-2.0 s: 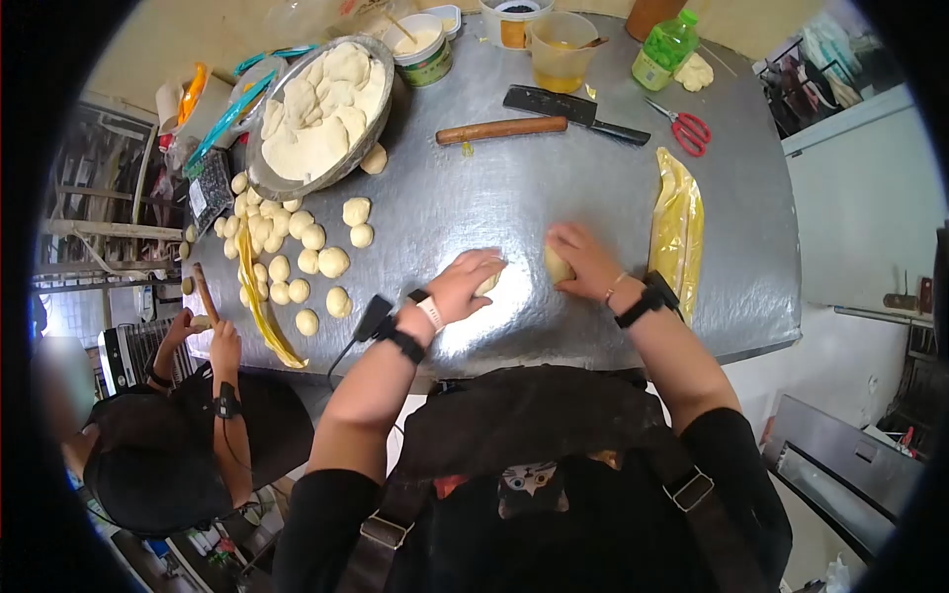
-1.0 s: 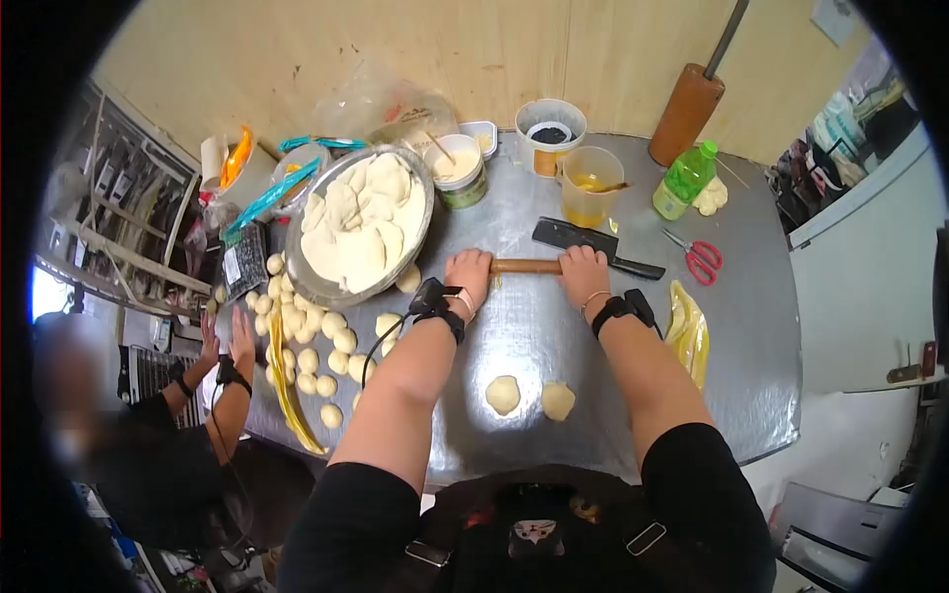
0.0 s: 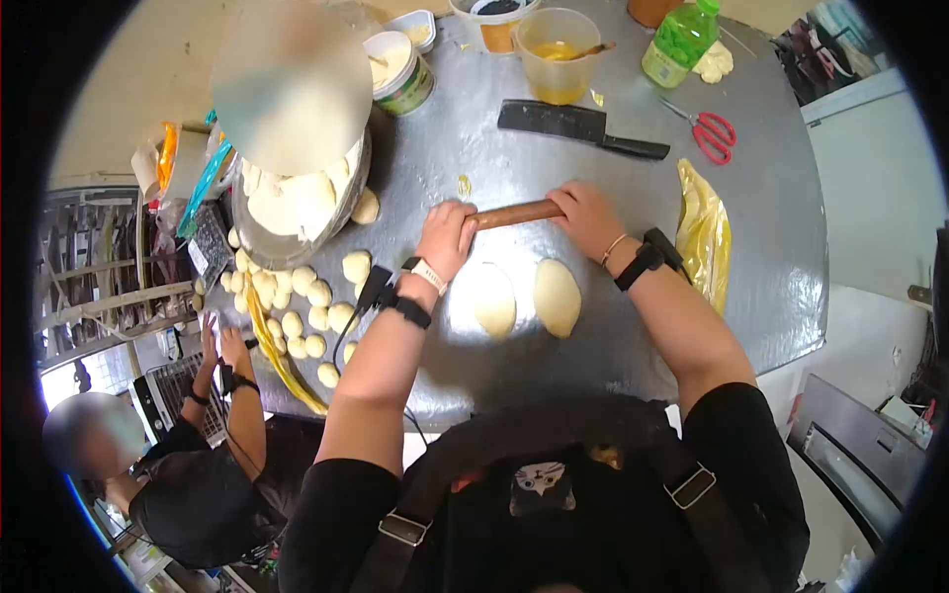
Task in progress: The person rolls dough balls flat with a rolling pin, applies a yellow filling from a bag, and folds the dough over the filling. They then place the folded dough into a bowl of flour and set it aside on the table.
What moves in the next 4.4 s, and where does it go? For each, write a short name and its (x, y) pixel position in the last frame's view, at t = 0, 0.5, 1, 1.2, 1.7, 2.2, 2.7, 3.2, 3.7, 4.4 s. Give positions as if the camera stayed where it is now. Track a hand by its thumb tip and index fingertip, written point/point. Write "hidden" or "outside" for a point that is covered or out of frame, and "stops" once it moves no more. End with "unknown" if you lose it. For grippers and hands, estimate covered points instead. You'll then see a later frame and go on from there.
wooden rolling pin: (516, 213) (531, 310) (540, 400) (449, 356) (408, 331) (409, 345) stops
piping bag of yellow filling: (704, 237) (704, 237) (693, 275) (686, 274) (670, 300) (643, 331) (640, 330) (589, 323) (585, 316) (624, 299)
dough piece: (494, 299) (494, 299) (494, 299) (494, 299) (494, 299) (494, 299) (494, 299) (494, 299) (498, 314) (502, 334)
left hand: (470, 228)/(468, 211) (497, 264)/(462, 230) (497, 406)/(505, 394) (434, 398)/(421, 388) (433, 390)/(409, 376) (452, 407)/(445, 396) (450, 407)/(446, 397) (450, 405)/(447, 394) (469, 298)/(464, 284) (496, 395)/(494, 370)
right hand: (553, 228)/(549, 205) (563, 261)/(581, 221) (672, 262)/(736, 231) (680, 263)/(711, 223) (649, 302)/(645, 270) (588, 328)/(589, 311) (584, 323)/(589, 308) (507, 329)/(514, 310) (529, 278)/(539, 258) (536, 388)/(524, 369)

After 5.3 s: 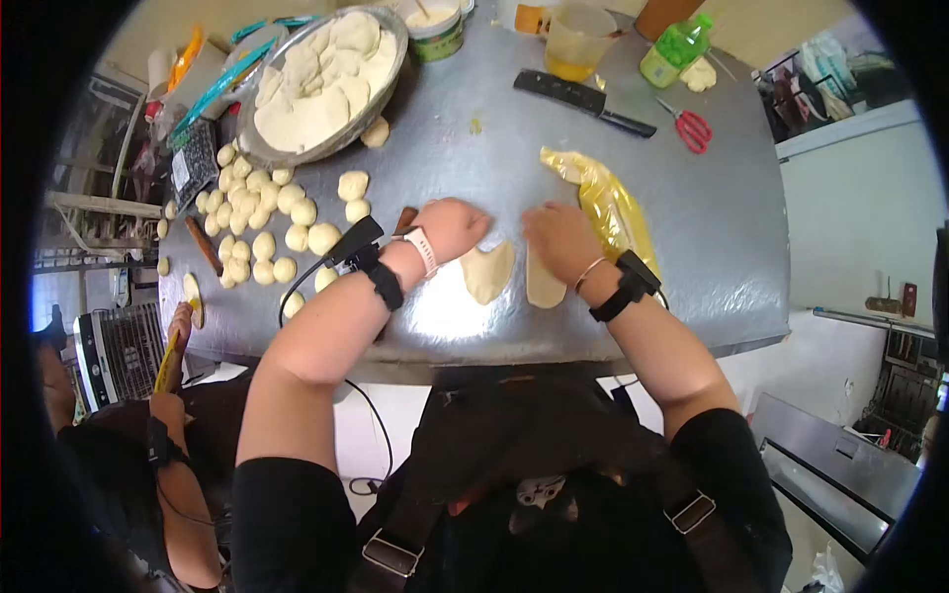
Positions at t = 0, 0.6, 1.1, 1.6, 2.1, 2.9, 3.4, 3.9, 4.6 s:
dough piece: (486, 273) (486, 273) (486, 273) (486, 273) (486, 273) (486, 273) (486, 273) (503, 267) (467, 267)
dough piece: (544, 276) (548, 284) (554, 284) (552, 292) (493, 283) (317, 107) (292, 81) hidden hidden
left hand: (486, 227)/(477, 228) (533, 342)/(542, 319) (527, 298)/(532, 271) (563, 271)/(544, 249) (524, 315)/(521, 303) (316, 122)/(324, 114) (294, 73)/(299, 74) (501, 281)/(497, 265) (477, 260)/(479, 239)
right hand: (529, 242)/(529, 228) (559, 337)/(557, 313) (575, 289)/(570, 265) (587, 250)/(582, 230) (576, 202)/(586, 175) (579, 203)/(585, 171) (580, 206)/(587, 176) (568, 203)/(578, 176) (440, 90)/(449, 72)

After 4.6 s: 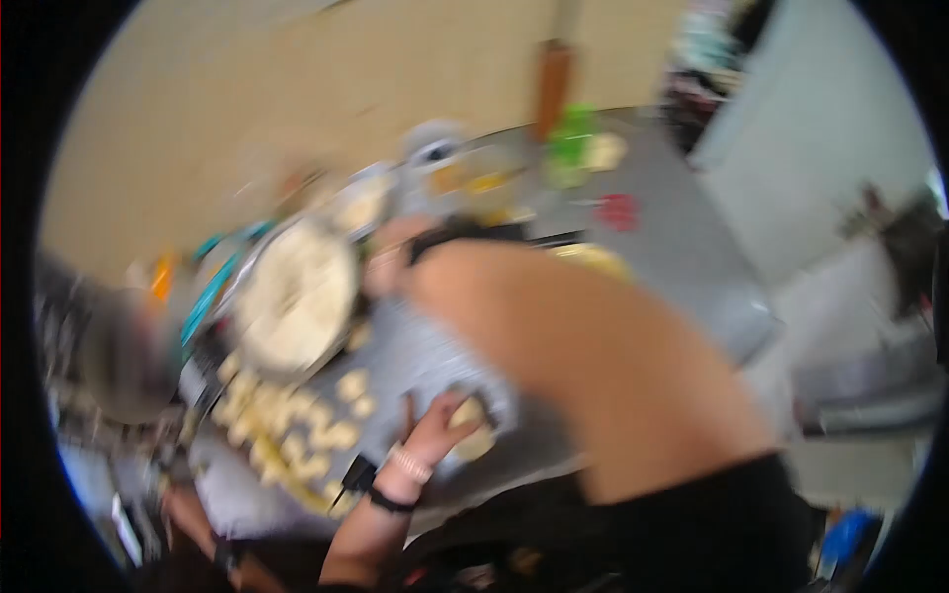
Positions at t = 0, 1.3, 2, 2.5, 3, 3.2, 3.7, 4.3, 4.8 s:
dough piece: (472, 428) (306, 338) (326, 298) (314, 290) (268, 246) (266, 250) (266, 250) (266, 250) hidden
dough piece: (351, 385) (351, 385) (351, 385) (351, 385) (351, 385) (351, 385) (399, 417) (538, 487) (517, 449)
dough piece: (359, 335) (359, 335) (359, 335) (359, 335) (359, 335) (359, 335) (431, 355) (542, 379) (576, 386)
left hand: (477, 422)/(472, 404) (316, 327)/(320, 321) (346, 297)/(308, 288) (311, 278)/(305, 267) (256, 226)/(240, 235) (399, 341)/(393, 333) (368, 375)/(358, 371) (554, 503)/(579, 461) (694, 193)/(687, 159)
right hand: (394, 293)/(394, 272) (548, 352)/(542, 321) (546, 352)/(542, 321) unknown

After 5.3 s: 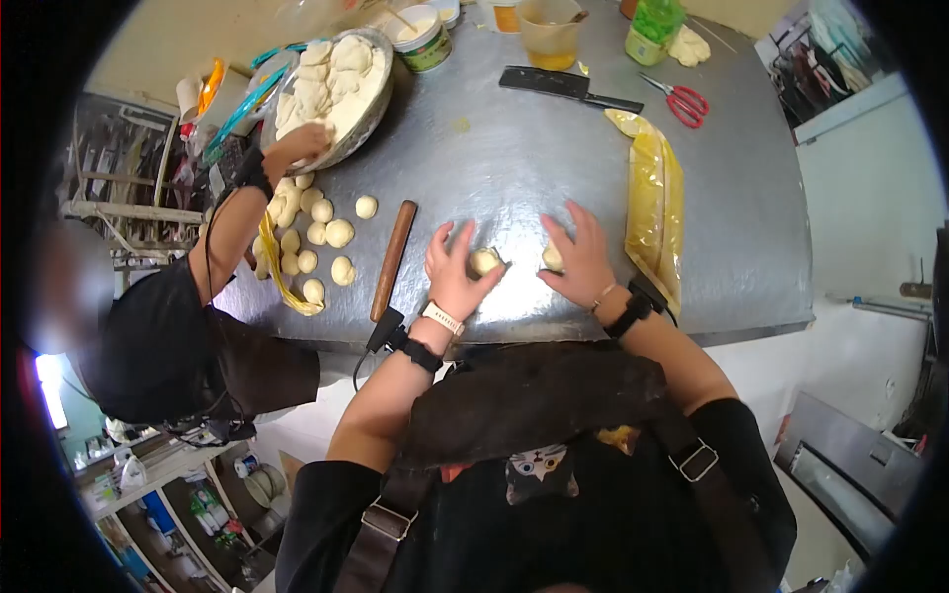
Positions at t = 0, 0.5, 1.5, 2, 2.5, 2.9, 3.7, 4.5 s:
wooden rolling pin: (393, 261) (393, 261) (525, 250) (508, 178) (523, 253) (525, 294) (481, 165) (412, 237)
piping bag of yellow filling: (654, 200) (654, 200) (654, 200) (654, 200) (654, 200) (654, 200) (650, 210) (637, 257)
dough piece: (553, 256) (532, 245) (541, 232) stops
left hand: (499, 271)/(474, 229) (509, 268)/(495, 212) (495, 247)/(471, 206) (476, 190)/(476, 167) (489, 223)/(460, 184) (476, 314)/(484, 284) (460, 187)/(452, 168) (432, 312)/(422, 292)
right hand: (546, 269)/(549, 220) (534, 259)/(538, 212) (554, 234)/(563, 198) (541, 177)/(539, 156) (548, 220)/(563, 179) (572, 297)/(564, 273) (632, 173)/(655, 139) (553, 243)/(568, 234)

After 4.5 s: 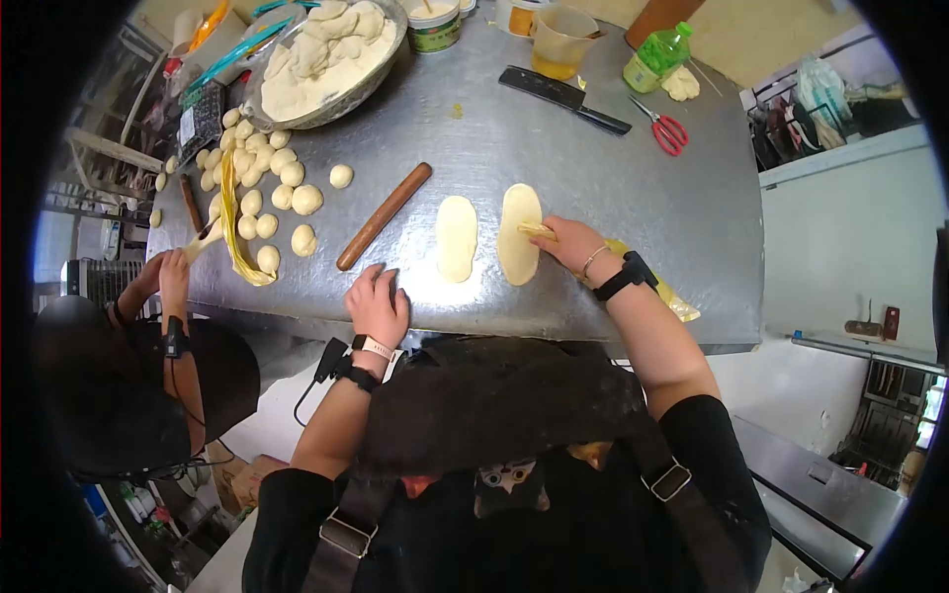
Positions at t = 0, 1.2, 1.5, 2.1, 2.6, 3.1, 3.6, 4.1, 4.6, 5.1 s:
piping bag of yellow filling: (611, 264) (561, 261) (560, 260) (605, 221) stops
dough piece: (455, 239) (455, 239) (455, 239) (458, 243) (458, 263) stops
dough piece: (519, 234) (519, 234) (519, 234) (519, 234) (519, 234) (519, 234) (519, 238) (515, 256) (519, 259) (528, 257)
left hand: (398, 295)/(391, 273) (393, 296)/(394, 282) (394, 296)/(394, 281) (453, 200)/(452, 195) (443, 308)/(450, 285) (425, 270)/(437, 243) (516, 186)/(515, 175) (493, 300)/(509, 283) (494, 263)/(505, 243) (529, 274)/(528, 256)
right hand: (532, 240)/(544, 234) (460, 242)/(478, 248) (464, 238)/(481, 246) (468, 198)/(473, 188) (475, 306)/(468, 279) (473, 258)/(474, 234) (520, 192)/(525, 188) (527, 309)/(523, 293) (542, 268)/(544, 242) (583, 225)/(593, 206)

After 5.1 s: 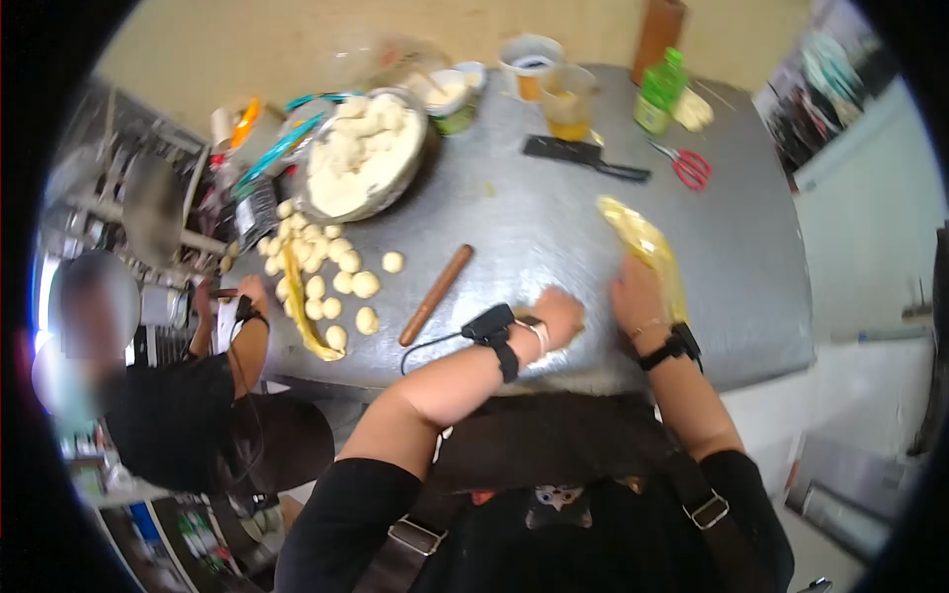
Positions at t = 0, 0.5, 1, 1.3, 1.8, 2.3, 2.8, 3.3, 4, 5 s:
dough piece: (505, 326) (505, 326) (505, 326) (505, 326) (505, 326) (505, 326) (505, 326) (517, 320) (376, 189) (365, 151)
dough piece: (571, 319) (309, 140) (360, 177) (367, 169) (364, 153) hidden hidden hidden hidden hidden
left hand: (572, 335)/(571, 318) (326, 159)/(325, 156) (372, 189)/(365, 197) (380, 188)/(386, 182) (388, 182)/(390, 175) (389, 196)/(394, 192) (380, 137)/(376, 126) (518, 321)/(512, 317) (373, 186)/(369, 185) (363, 140)/(369, 147)
right hand: (616, 282)/(625, 261) (585, 265)/(600, 237) (587, 262)/(597, 234) unknown

